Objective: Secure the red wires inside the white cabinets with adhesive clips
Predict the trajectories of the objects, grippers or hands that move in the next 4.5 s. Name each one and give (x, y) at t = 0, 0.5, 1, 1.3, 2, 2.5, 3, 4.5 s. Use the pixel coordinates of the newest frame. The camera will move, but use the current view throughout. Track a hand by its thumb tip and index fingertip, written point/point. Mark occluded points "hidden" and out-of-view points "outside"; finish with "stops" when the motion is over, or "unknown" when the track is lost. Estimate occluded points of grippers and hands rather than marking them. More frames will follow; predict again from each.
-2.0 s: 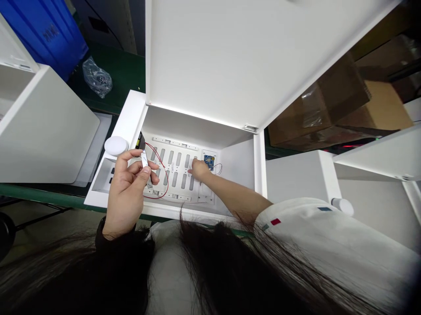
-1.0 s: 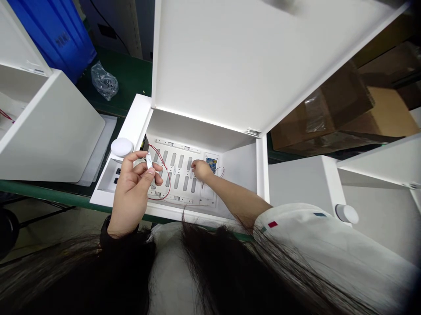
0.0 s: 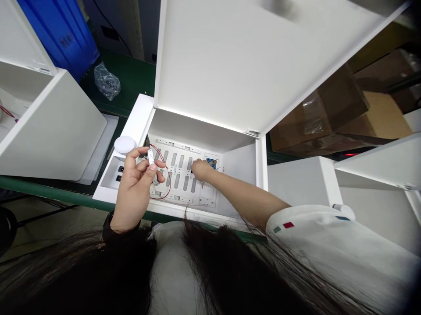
roll of double-sided tape: (149, 157) (148, 161) (144, 168) (149, 170) (123, 192) (116, 223) (118, 222) (126, 220)
white tape backing strip: hidden (196, 162) (193, 164) (192, 168) (173, 200) (171, 194) (132, 197) (131, 167)
left hand: (157, 164)/(149, 151) (146, 160)/(140, 148) (121, 153)/(134, 181) (122, 158)/(142, 184) (123, 168)/(132, 137) (154, 190)/(145, 141) (153, 190)/(147, 189) (142, 156)/(141, 165)
right hand: (200, 176)/(195, 176) (202, 149)/(201, 149) (200, 152)/(189, 156) (200, 154)/(191, 159) (172, 184)/(154, 188) (178, 170)/(168, 177) (178, 151)/(175, 152) (177, 166)/(174, 166)

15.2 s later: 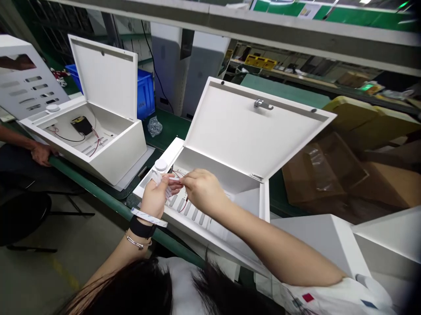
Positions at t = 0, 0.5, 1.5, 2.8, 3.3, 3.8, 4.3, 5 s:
roll of double-sided tape: (149, 218) (138, 210) (141, 207) (141, 208) (139, 207) (140, 208) (142, 207) (148, 203)
bunch of white adhesive strips: (160, 179) (152, 171) (155, 171) (158, 174) (159, 177) (158, 174) (149, 171) (153, 171)
left hand: (171, 172)/(172, 175) (160, 170)/(160, 171) (163, 170)/(161, 173) (165, 172)/(168, 173) (173, 176)/(170, 186) (168, 171)/(169, 181) (157, 166)/(163, 172) (162, 167)/(164, 171)
right hand: (187, 182)/(179, 184) (180, 191)/(176, 190) (179, 191)/(177, 193) (184, 190)/(182, 190) (177, 179)/(169, 175) (183, 173)/(173, 174) (184, 176)/(181, 176) (178, 192)/(175, 194)

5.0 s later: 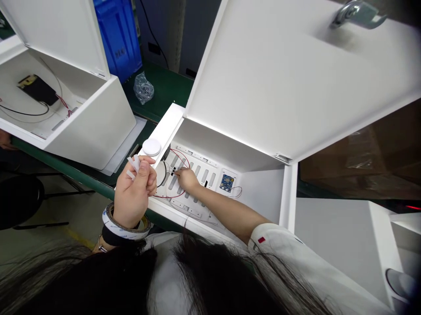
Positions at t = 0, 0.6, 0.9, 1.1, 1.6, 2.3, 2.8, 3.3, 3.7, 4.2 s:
bunch of white adhesive strips: (134, 166) (136, 167) (136, 167) (136, 167) (141, 166) (154, 172) (158, 174) (161, 177) (157, 170) (159, 169)
left hand: (148, 159)/(153, 164) (152, 161)/(156, 164) (152, 161)/(156, 165) (152, 160)/(156, 164) (155, 162)/(156, 157) (171, 173)/(169, 178) (178, 179)/(170, 185) (178, 179)/(172, 186) (167, 167)/(173, 169) (168, 167)/(174, 170)
right hand: (179, 175)/(175, 176) (179, 177)/(176, 178) (171, 174)/(172, 175) (169, 176)/(170, 176) (177, 178)/(176, 176) (184, 166)/(183, 167) (181, 177)/(181, 177) (181, 190)/(182, 185) (202, 163)/(202, 160) (201, 169)/(197, 169)

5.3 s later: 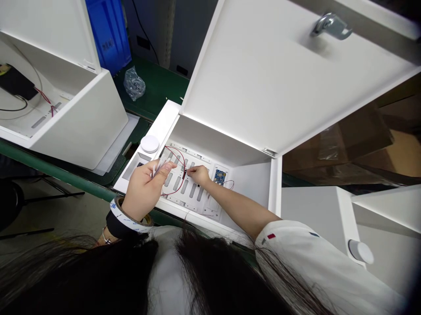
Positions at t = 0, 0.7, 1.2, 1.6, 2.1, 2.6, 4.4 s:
looped red wires: (185, 171) (179, 170) (180, 170) (180, 170) (180, 170) (180, 171) (178, 176)

